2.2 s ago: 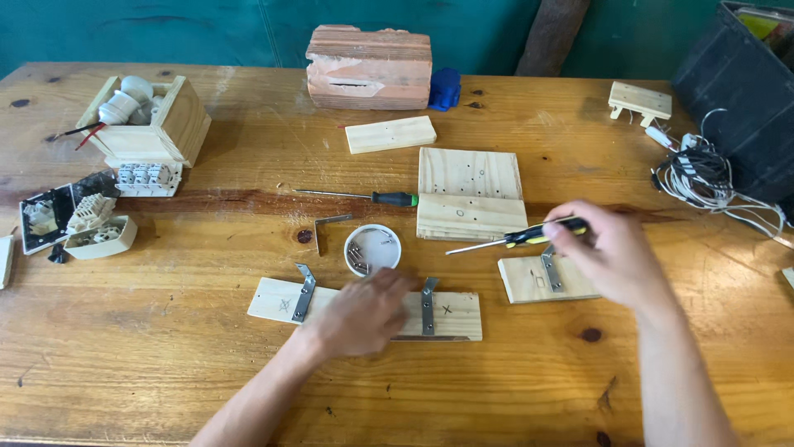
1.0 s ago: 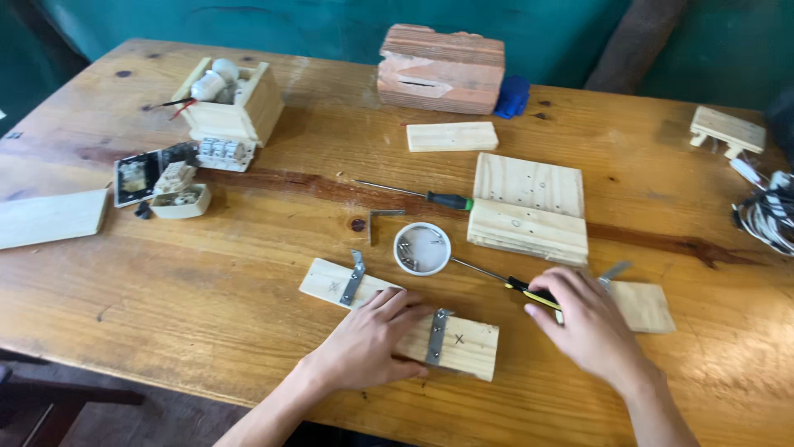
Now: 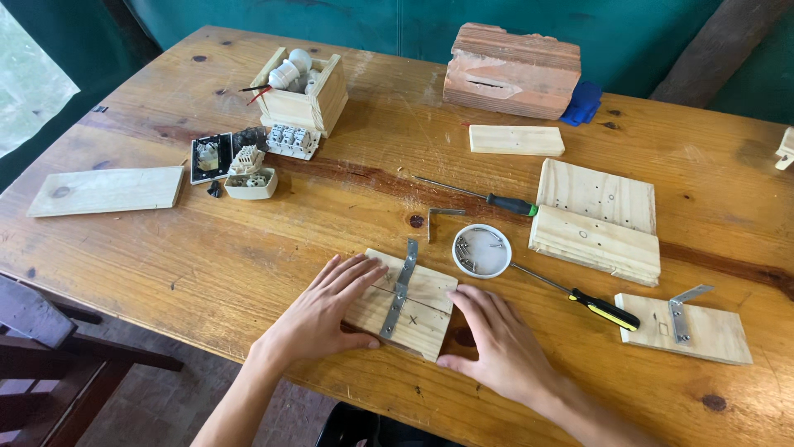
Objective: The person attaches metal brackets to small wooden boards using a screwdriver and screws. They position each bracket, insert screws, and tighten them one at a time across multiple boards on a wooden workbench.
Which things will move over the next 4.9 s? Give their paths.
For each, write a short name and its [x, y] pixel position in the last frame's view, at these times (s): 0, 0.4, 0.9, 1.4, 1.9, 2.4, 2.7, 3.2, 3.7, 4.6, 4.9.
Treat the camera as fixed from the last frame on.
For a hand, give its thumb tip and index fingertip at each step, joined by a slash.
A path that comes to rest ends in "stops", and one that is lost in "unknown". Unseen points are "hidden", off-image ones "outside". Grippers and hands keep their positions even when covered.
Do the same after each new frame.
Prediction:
X-marked board with bracket: [397, 318] [389, 297] [381, 293] stops
scribble-marked board with bracket: [409, 278] [402, 261] [396, 259] stops
O-marked wooden board: [594, 242] [594, 242] [594, 242] [598, 234] [610, 219] [540, 325] [536, 327] [532, 328] [532, 328] [534, 327] [524, 330]
metal L-bracket: [432, 215] [432, 215] [432, 215] [432, 215] [432, 215] [432, 215] [432, 215] [432, 215] [433, 211] [555, 311] [548, 313]
left hand: [380, 345]/[384, 267] [374, 329]/[372, 267] [528, 317]/[507, 304] [573, 261]/[579, 207] [568, 245]/[570, 203] [506, 343]/[510, 305] [498, 348]/[508, 302] [506, 277]/[496, 271] [486, 260]/[472, 267] [543, 330]/[541, 287] [542, 349]/[537, 295]
right hand: [437, 362]/[450, 291] [430, 339]/[444, 282] [562, 334]/[563, 313] [602, 271]/[608, 237] [617, 290]/[623, 280] [609, 356]/[615, 307] [574, 353]/[574, 310] [522, 265]/[518, 245] [463, 209]/[464, 209] [569, 292]/[572, 290] [557, 298]/[560, 292]

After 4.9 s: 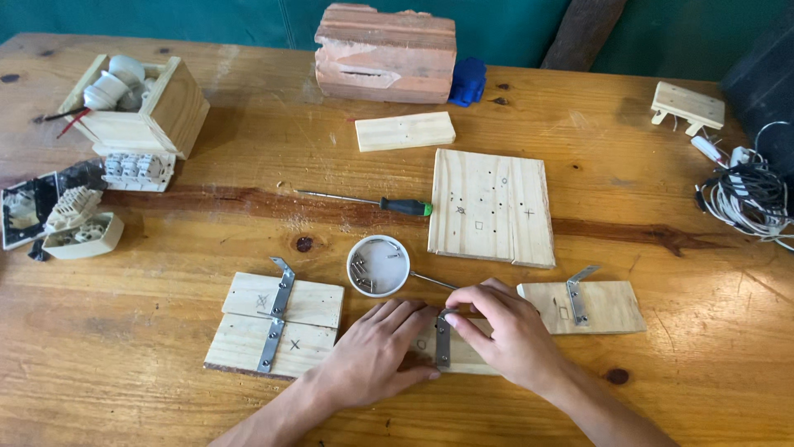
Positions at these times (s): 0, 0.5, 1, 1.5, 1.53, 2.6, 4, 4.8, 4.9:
O-marked wooden board: [434, 345] [432, 347] [432, 348] [430, 347] [430, 347] [429, 346] [449, 405] [433, 366] [431, 366]
metal L-bracket: [443, 335] [441, 336] [444, 331] [437, 336] [437, 336] [438, 333] [463, 329] [445, 357] [443, 357]
left hand: [443, 375]/[434, 313] [427, 382]/[430, 312] [424, 379]/[428, 314] [430, 375]/[428, 314] [432, 373]/[428, 315] [434, 359]/[429, 314] [417, 410]/[444, 357] [433, 397]/[417, 331] [441, 394]/[422, 330]
right hand: [451, 315]/[454, 308] [444, 319]/[452, 309] [450, 312]/[454, 308] [440, 319]/[447, 309] [441, 319]/[447, 309] [442, 318]/[446, 308] [474, 309]/[476, 308] [446, 337]/[456, 333] [444, 337]/[454, 337]

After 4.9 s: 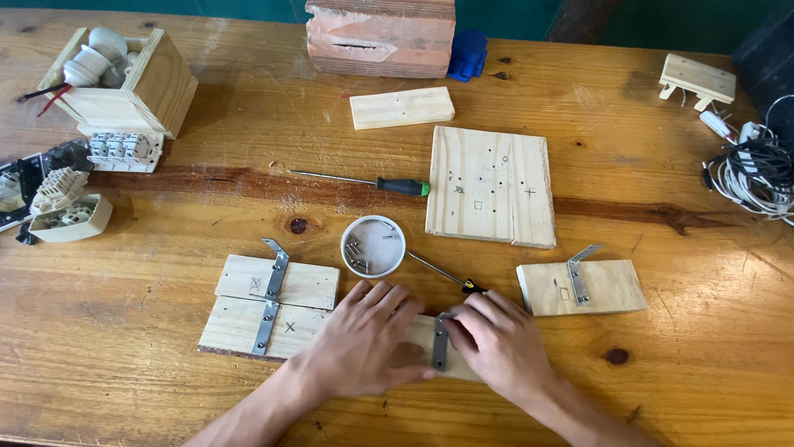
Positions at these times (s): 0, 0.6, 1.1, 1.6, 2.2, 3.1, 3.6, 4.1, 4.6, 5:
O-marked wooden board: [429, 348] [430, 346] [430, 346] [431, 347] [431, 346] [450, 348] stops
left hand: [438, 376]/[420, 311] [434, 373]/[431, 315] [434, 373]/[431, 315] [435, 373]/[432, 316] [434, 374]/[432, 315] [439, 374]/[431, 316] [437, 373]/[433, 314] [437, 374]/[433, 315] [420, 344]/[417, 296] [346, 255]/[361, 240]
right hand: [442, 319]/[452, 319] [445, 320]/[452, 321] [445, 324]/[451, 321] [444, 325]/[449, 316] [444, 326]/[447, 316] [484, 303]/[470, 300] [477, 305]/[466, 300] [478, 308]/[468, 301] [457, 284]/[452, 277] [374, 264]/[369, 257]

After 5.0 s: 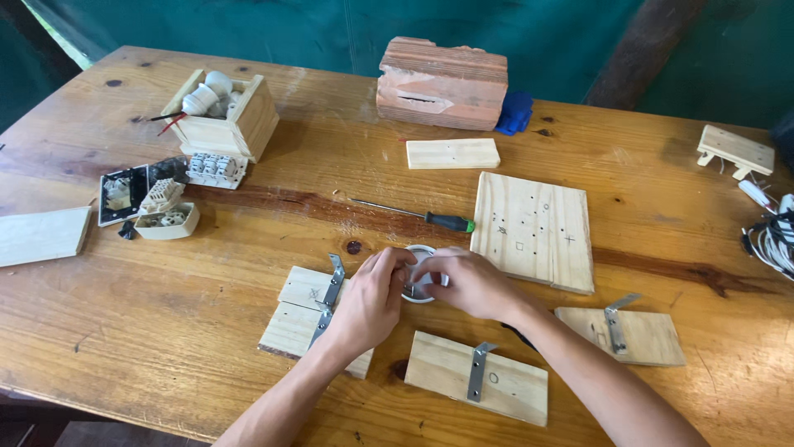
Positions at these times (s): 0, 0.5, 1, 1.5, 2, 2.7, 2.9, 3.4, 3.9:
yellow and black screwdriver: [511, 329] [511, 329] [511, 329] [513, 322] [580, 338] [548, 367] [512, 363] stops
small metal screw: hidden [422, 278] [441, 302] [461, 329] [483, 357] [484, 367] [484, 361] stops
left hand: [399, 276]/[414, 263] [417, 286]/[420, 267] [422, 282]/[422, 271] [439, 338]/[448, 331] [474, 368]/[484, 364] [479, 364]/[483, 360] stops
right hand: [423, 287]/[418, 281] [424, 280]/[422, 278] [454, 281]/[444, 277] [518, 336]/[524, 322] [596, 352]/[584, 322] [572, 378]/[552, 367] [554, 374]/[539, 364] [542, 378]/[508, 348] [538, 386]/[514, 343]

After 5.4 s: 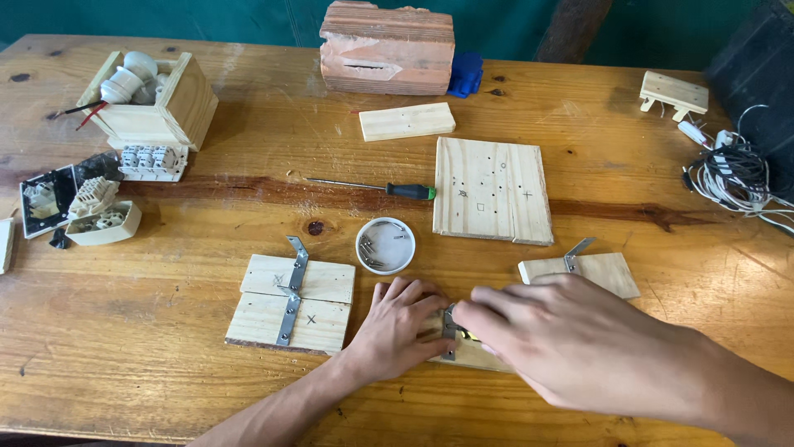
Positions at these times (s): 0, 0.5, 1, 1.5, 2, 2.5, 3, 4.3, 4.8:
yellow and black screwdriver: [468, 333] [462, 315] [473, 318] [478, 312] [476, 322] hidden hidden hidden hidden
O-marked wooden board: [454, 343] [454, 340] [457, 340] [454, 341] [447, 339] [437, 338] stops
metal L-bracket: [448, 334] [449, 333] [450, 331] [450, 331] [449, 330] [449, 348] [452, 313] [449, 335] [450, 328]
right hand: [485, 344]/[469, 319] [481, 328]/[476, 309] [470, 333]/[492, 310] [467, 326]/[494, 296] [457, 339]/[488, 298] [480, 354]/[465, 319] [482, 355]/[443, 323] [470, 348]/[457, 320] [439, 344]/[460, 301]

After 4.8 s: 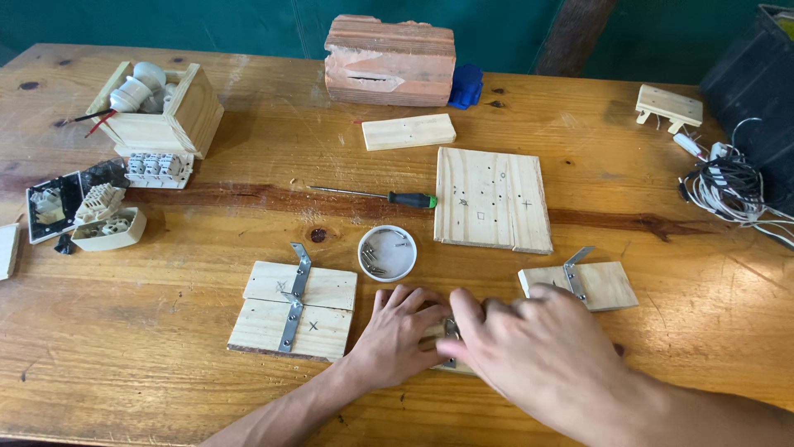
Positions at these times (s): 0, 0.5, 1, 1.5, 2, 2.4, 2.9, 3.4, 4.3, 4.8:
yellow and black screwdriver: hidden hidden hidden hidden hidden [458, 323] [462, 311] [466, 299] [465, 321] [472, 330]
O-marked wooden board: [435, 340] [440, 345] [444, 350] [446, 348] [444, 349] [455, 346] [450, 347] [445, 305] [428, 306] [431, 308]
metal L-bracket: [452, 334] [451, 346] [451, 359] [449, 349] [450, 353] [450, 338] [448, 340] [440, 306] [425, 297] [427, 298]
small metal screw: [453, 325] [453, 325] [453, 325] [453, 325] [453, 325] [453, 325] [444, 310] [436, 296] [418, 302] [419, 301]
left hand: [451, 350]/[447, 319] [448, 349]/[449, 314] [455, 350]/[443, 322] [456, 351]/[445, 323] [455, 350]/[442, 317] [455, 352]/[445, 314] [453, 351]/[448, 311] [454, 343]/[424, 281] [441, 315]/[411, 286] [442, 314]/[412, 289]
right hand: [441, 348]/[462, 306] [461, 361]/[423, 326] [463, 327]/[442, 304] [452, 333]/[443, 310] [444, 319]/[463, 294] [497, 315]/[470, 324] [440, 327]/[464, 298] [519, 306]/[478, 294] [521, 331]/[474, 316] [479, 353]/[506, 344]

